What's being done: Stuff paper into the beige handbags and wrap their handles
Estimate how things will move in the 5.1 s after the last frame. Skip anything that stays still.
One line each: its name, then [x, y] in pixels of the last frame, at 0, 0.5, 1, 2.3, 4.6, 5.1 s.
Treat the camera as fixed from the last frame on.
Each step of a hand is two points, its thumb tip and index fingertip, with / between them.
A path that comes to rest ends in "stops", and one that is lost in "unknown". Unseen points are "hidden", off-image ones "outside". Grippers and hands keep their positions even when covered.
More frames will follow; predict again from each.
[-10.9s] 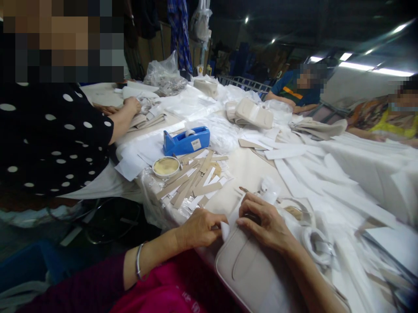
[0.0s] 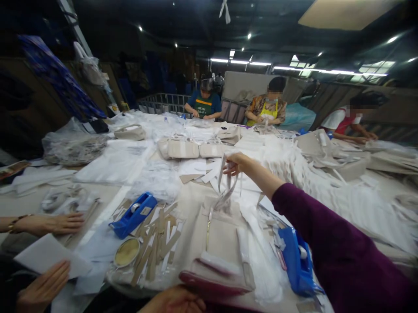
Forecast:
beige handbag: [216, 248] [218, 246] [223, 241] [228, 232] [230, 243] [239, 263]
white foam sheet: hidden hidden hidden hidden [271, 166] [230, 227]
right hand: [226, 157]/[225, 161] [232, 190]/[235, 188] [235, 223]/[237, 218] [262, 230]/[250, 231] [292, 172]/[309, 163] [251, 221]/[254, 210]

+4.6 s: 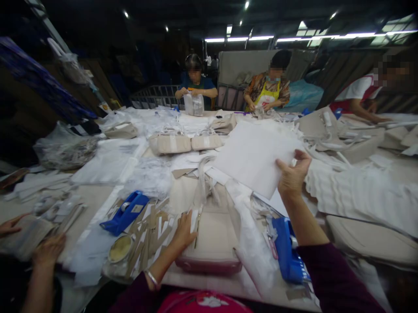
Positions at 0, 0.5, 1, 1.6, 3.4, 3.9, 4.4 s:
beige handbag: [212, 240] [213, 260] stops
white foam sheet: [255, 157] [217, 223] [210, 231] [215, 230] hidden [209, 215] [209, 226]
beige shoulder strap: hidden hidden hidden hidden hidden [213, 152] [230, 154]
left hand: [192, 234]/[191, 212] [181, 250]/[186, 237] [172, 287]/[192, 281] [215, 239]/[217, 224] unknown
right hand: [276, 162]/[296, 151] [237, 215]/[243, 203] [230, 220]/[231, 205] [231, 225]/[228, 211] [207, 146]/[208, 145] [218, 158]/[221, 156] [239, 153]/[238, 156]

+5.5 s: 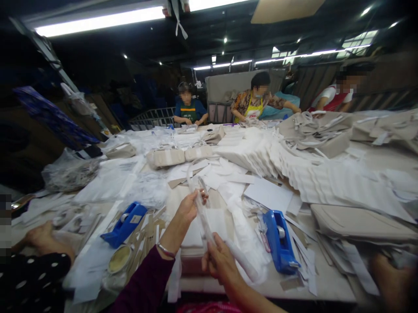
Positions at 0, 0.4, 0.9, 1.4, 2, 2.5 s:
beige shoulder strap: [205, 222] [208, 207] [204, 198] [201, 197] [207, 192] [206, 199]
left hand: [198, 188]/[203, 190] [210, 214]/[211, 215] [203, 204]/[203, 204] [200, 202]/[200, 201] [205, 200]/[203, 196] [208, 196]/[212, 195]
right hand: [208, 239]/[203, 241] [210, 228]/[208, 230] [213, 211]/[213, 219] [211, 207]/[202, 205] [211, 204]/[213, 210] [208, 218]/[209, 216]

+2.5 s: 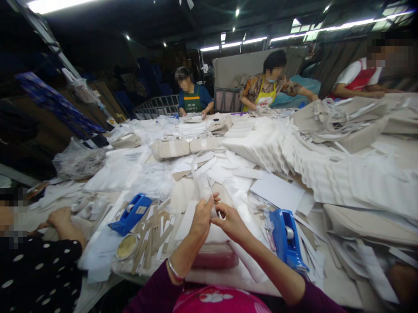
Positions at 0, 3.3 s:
beige shoulder strap: [210, 198] [211, 208]
left hand: [212, 196]/[216, 195] [215, 205]/[214, 208]
right hand: [212, 219]/[212, 217] [244, 234]/[234, 222]

